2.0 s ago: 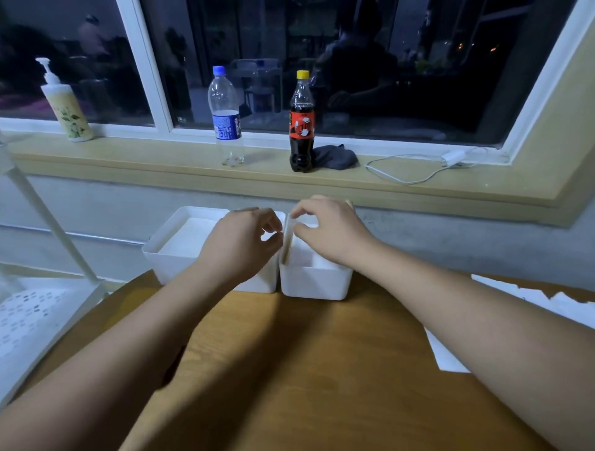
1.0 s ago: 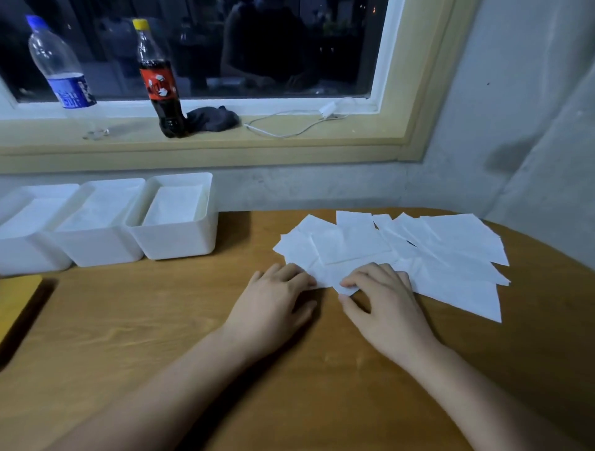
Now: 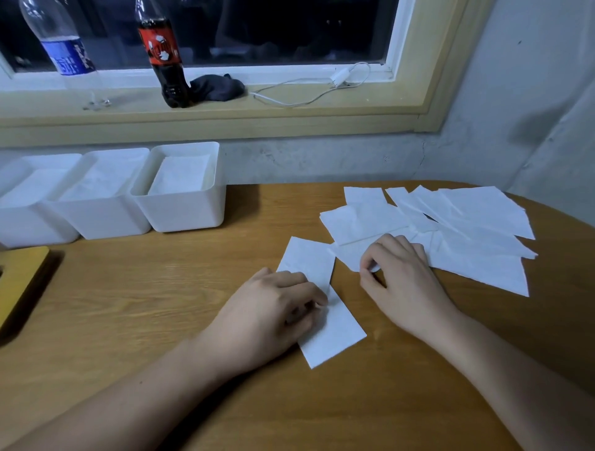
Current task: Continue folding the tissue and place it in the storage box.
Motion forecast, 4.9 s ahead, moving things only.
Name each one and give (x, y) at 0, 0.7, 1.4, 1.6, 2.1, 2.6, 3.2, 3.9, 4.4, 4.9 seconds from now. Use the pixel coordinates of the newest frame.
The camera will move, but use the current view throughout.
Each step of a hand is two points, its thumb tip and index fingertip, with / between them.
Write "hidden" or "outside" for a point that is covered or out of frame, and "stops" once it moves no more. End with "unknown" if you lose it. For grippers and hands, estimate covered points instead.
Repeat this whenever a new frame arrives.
white tissue: (306, 270) (301, 281) (263, 328) (256, 332) (293, 323) (323, 323) (325, 335) (341, 342) (353, 355) (353, 355)
white tissue: (328, 327) (326, 332) (320, 328) (320, 327) (313, 358) (325, 362) hidden hidden hidden hidden
white tissue: (364, 251) (371, 253) (371, 253) (371, 253) (371, 253) (371, 253) (371, 253) (371, 253) (373, 264) (368, 286)
left hand: (316, 311)/(322, 306) (283, 268)/(291, 262) (262, 303)/(258, 292) (258, 303)/(245, 299) (285, 295)/(279, 295) (287, 297)/(284, 305) (292, 310)/(280, 319) (302, 320)/(305, 315) (318, 298)/(320, 288) (332, 280)/(332, 277)
right hand: (368, 272)/(370, 275) (353, 347)/(353, 346) (339, 340)/(330, 330) (340, 330)/(333, 312) (338, 316)/(346, 321) (363, 297)/(361, 292) (362, 303)/(359, 300) (375, 295)/(371, 277) (376, 287)/(381, 292) (369, 294)/(373, 297)

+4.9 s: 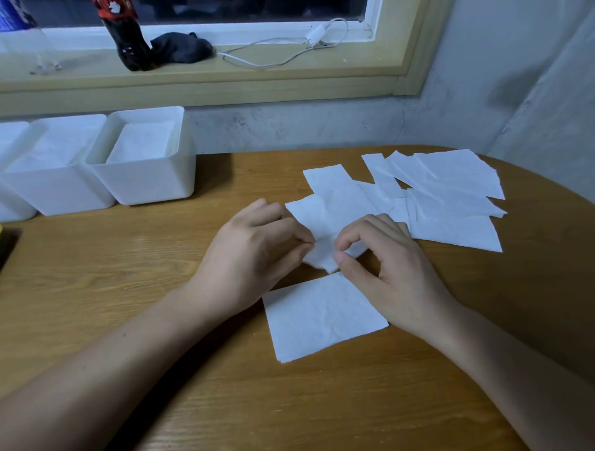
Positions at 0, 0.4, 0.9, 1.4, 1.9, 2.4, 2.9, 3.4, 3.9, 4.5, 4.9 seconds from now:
white tissue: (338, 247) (340, 252) (348, 242) (337, 231) (327, 299) (327, 312) (323, 304) stops
white tissue: (330, 211) (330, 211) (330, 211) (330, 211) (330, 211) (330, 211) (330, 211) (341, 216) (345, 221) (364, 221) (352, 221)
left hand: (303, 243)/(303, 241) (309, 274)/(310, 260) (308, 247)/(308, 246) (286, 234)/(280, 218) (286, 314)/(281, 275) (292, 328)/(284, 283) (291, 257)/(280, 246) (301, 240)/(299, 240) (298, 241)/(298, 236) (315, 233)/(307, 225) (304, 221)/(309, 226)
right hand: (340, 255)/(344, 258) (387, 249)/(369, 241) (370, 255)/(364, 240) (379, 225)/(379, 228) (362, 279)/(370, 276) (357, 292)/(366, 271) (367, 259)/(368, 250) (372, 251)/(370, 247) (368, 247)/(374, 215) (382, 221)/(383, 223) (372, 227)/(376, 218)

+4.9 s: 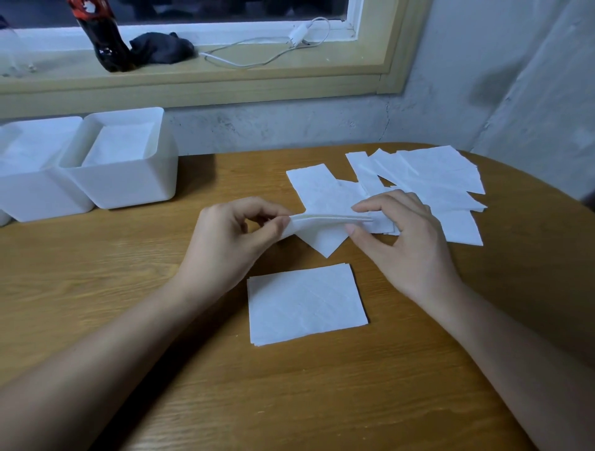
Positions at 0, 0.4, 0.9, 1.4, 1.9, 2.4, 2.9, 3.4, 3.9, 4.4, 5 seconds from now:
white tissue: (327, 219) (310, 222) (310, 286) (306, 303) (304, 303) (304, 304) (304, 304) (304, 304) (304, 304) hidden hidden
white tissue: (327, 224) (312, 254) (312, 254) (312, 254) (312, 254) (314, 255) (330, 231) (310, 228) (312, 285) (307, 306) (301, 311)
left hand: (285, 221)/(290, 225) (275, 206)/(278, 212) (274, 259)/(267, 263) (271, 277)/(264, 281) (269, 279)/(259, 275) (270, 246)/(262, 248) (311, 263)/(300, 229) (282, 210)/(279, 215) (270, 271)/(258, 272) (269, 296)/(256, 282) (271, 246)/(258, 246)
right hand: (353, 225)/(357, 215) (357, 220)/(356, 225) (356, 261)/(369, 273) (351, 283)/(363, 293) (349, 281)/(361, 281) (359, 271)/(361, 271) (370, 232)/(374, 233) (350, 241)/(351, 230) (357, 270)/(357, 266) (343, 291)/(351, 271) (342, 251)/(340, 248)

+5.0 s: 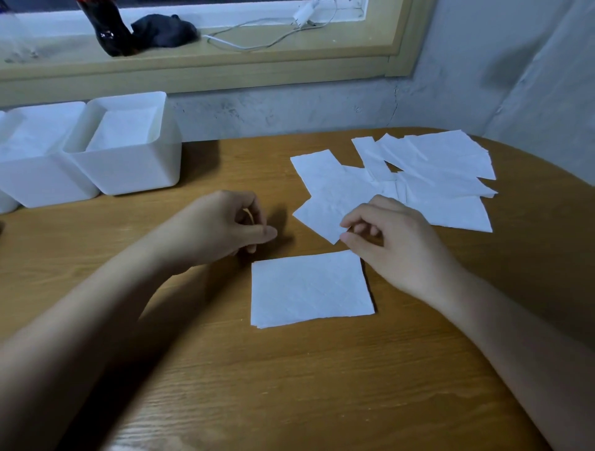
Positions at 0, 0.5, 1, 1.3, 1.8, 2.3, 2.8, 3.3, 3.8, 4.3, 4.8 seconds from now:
white tissue: (335, 206) (328, 213) (325, 226) (318, 204) (314, 260) (309, 285) stops
white tissue: (317, 169) (317, 169) (317, 169) (317, 169) (317, 169) (317, 169) (317, 169) (317, 169) (329, 176) (354, 173) (335, 210)
left hand: (275, 232)/(263, 231) (291, 237)/(286, 221) (303, 227)/(300, 224) (286, 195)/(279, 197) (262, 260)/(250, 263) (265, 285)/(252, 286) (269, 240)/(252, 240) (318, 200)/(314, 192) (314, 201)/(313, 205) (321, 194)/(323, 196) (299, 217)/(299, 222)
right hand: (348, 237)/(345, 233) (334, 241)/(339, 245) (323, 240)/(330, 227) (354, 214)/(356, 217) (352, 252)/(357, 244) (343, 284)/(353, 257) (351, 246)/(356, 235) (362, 229)/(361, 230) (359, 231)/(358, 229) (362, 216)/(389, 169) (346, 235)/(342, 212)

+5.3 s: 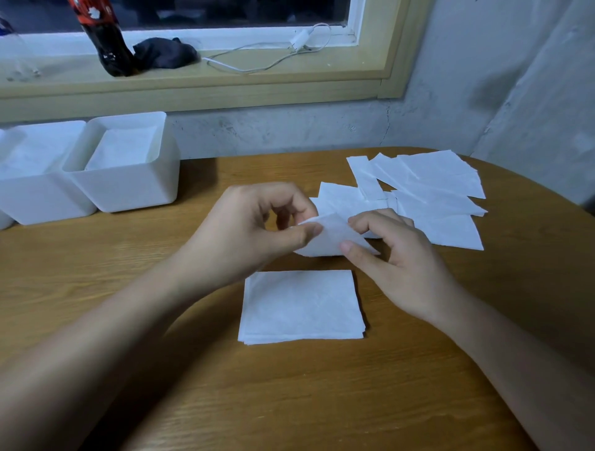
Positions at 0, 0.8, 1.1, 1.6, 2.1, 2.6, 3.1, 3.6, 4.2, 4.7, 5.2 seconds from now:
white tissue: (333, 236) (307, 284) (301, 301) (301, 304) (301, 305) (301, 305) (301, 305) (301, 305) (301, 305) (301, 305) hidden
white tissue: (346, 208) (346, 208) (346, 208) (346, 208) (346, 208) (339, 236) (342, 239) (345, 240) (344, 242) (328, 229) (302, 302)
left hand: (314, 231)/(306, 234) (259, 286)/(253, 282) (260, 301)/(255, 286) (257, 304)/(251, 281) (268, 252)/(259, 248) (287, 251)/(288, 243) (304, 214)/(299, 208) (305, 217)/(304, 211) (302, 221)/(307, 214) (280, 196)/(282, 199) (262, 271)/(255, 272)
right hand: (346, 245)/(348, 245) (343, 266)/(348, 257) (338, 285)/(344, 268) (335, 291)/(342, 265) (359, 250)/(355, 232) (356, 256)/(355, 262) (375, 233)/(380, 221) (374, 232)/(377, 229) (373, 242)/(371, 234) (372, 218)/(376, 219) (347, 284)/(351, 277)

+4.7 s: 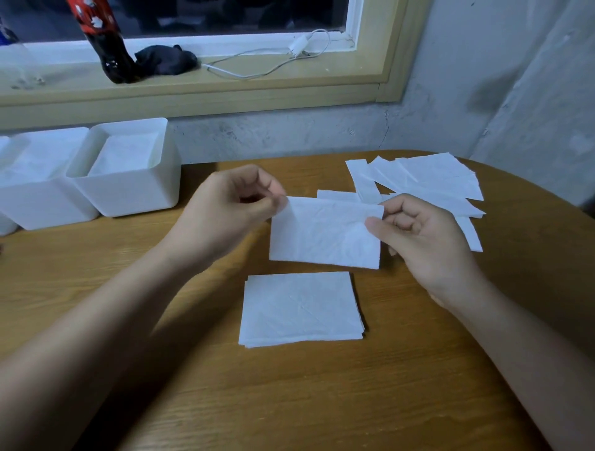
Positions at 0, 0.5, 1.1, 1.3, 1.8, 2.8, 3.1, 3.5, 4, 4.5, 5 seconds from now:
white tissue: (326, 232) (302, 304) (300, 307) (300, 308) (302, 311) (302, 267) (302, 263) (304, 264) (305, 264) (296, 242) (200, 176)
left hand: (280, 200)/(281, 203) (262, 274)/(255, 275) (260, 281)/(255, 275) (263, 269)/(257, 265) (277, 295)/(264, 282) (271, 268)/(268, 249) (272, 270)/(268, 248) (275, 265)/(268, 248) (277, 268)/(275, 244) (260, 242)/(253, 231) (187, 152)/(177, 153)
right hand: (370, 221)/(374, 222) (346, 287)/(350, 279) (341, 290)/(347, 272) (344, 266)/(348, 265) (333, 304)/(348, 283) (335, 271)/(336, 255) (336, 276)/(337, 255) (337, 274)/(334, 251) (337, 273)/(337, 255) (329, 240)/(347, 240) (218, 147)/(227, 144)

